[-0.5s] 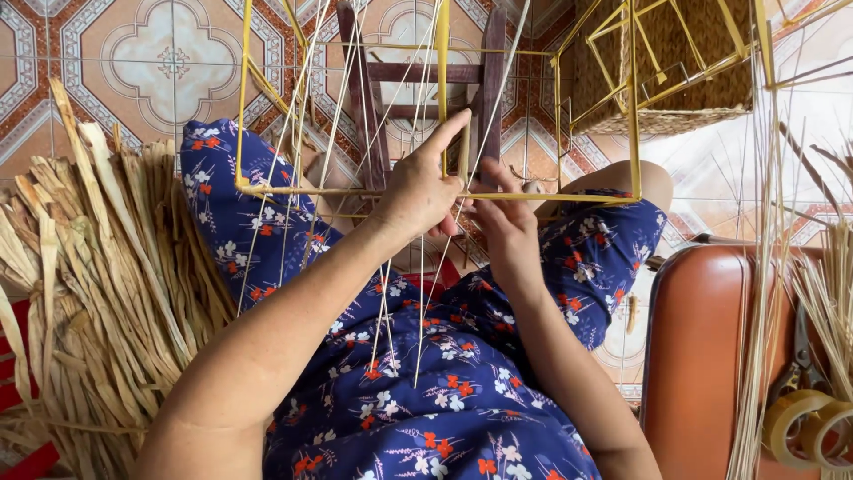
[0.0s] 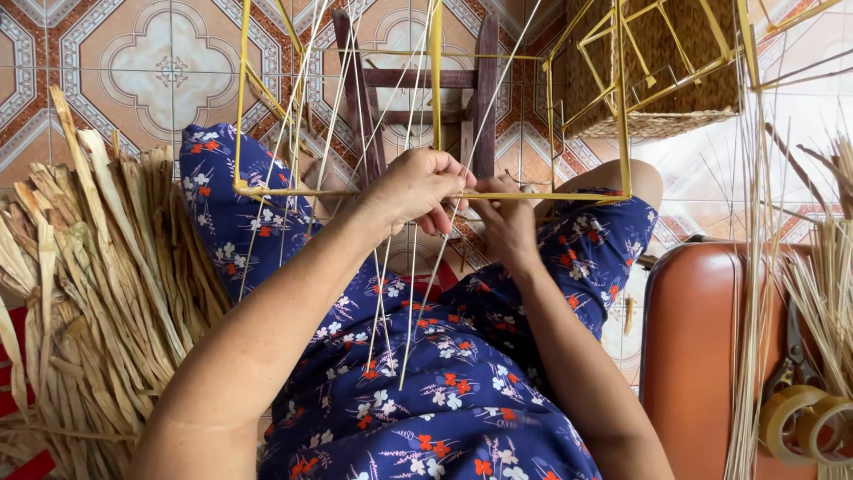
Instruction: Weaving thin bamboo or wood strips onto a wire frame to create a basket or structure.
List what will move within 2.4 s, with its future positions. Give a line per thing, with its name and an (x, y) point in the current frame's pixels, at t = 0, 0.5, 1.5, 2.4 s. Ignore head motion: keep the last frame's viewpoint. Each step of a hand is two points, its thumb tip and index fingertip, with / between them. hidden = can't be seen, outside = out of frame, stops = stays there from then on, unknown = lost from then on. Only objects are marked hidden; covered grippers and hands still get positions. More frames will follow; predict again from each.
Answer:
yellow wire basket frame: (436, 113) (439, 113) (441, 110) (454, 98)
thin bamboo strip: (457, 200) (443, 200) (424, 194) (425, 189)
piece of brown tape: hidden (485, 173) (503, 173) hidden
roll of brown tape: (828, 429) (828, 429) (828, 429) (852, 442)
left hand: (456, 182)/(467, 182) (470, 189)/(462, 183) (468, 169)/(454, 174) (492, 182)/(489, 191)
right hand: (472, 196)/(473, 194) (544, 168)/(516, 175) (533, 165)/(516, 175) (751, 380)/(760, 384)

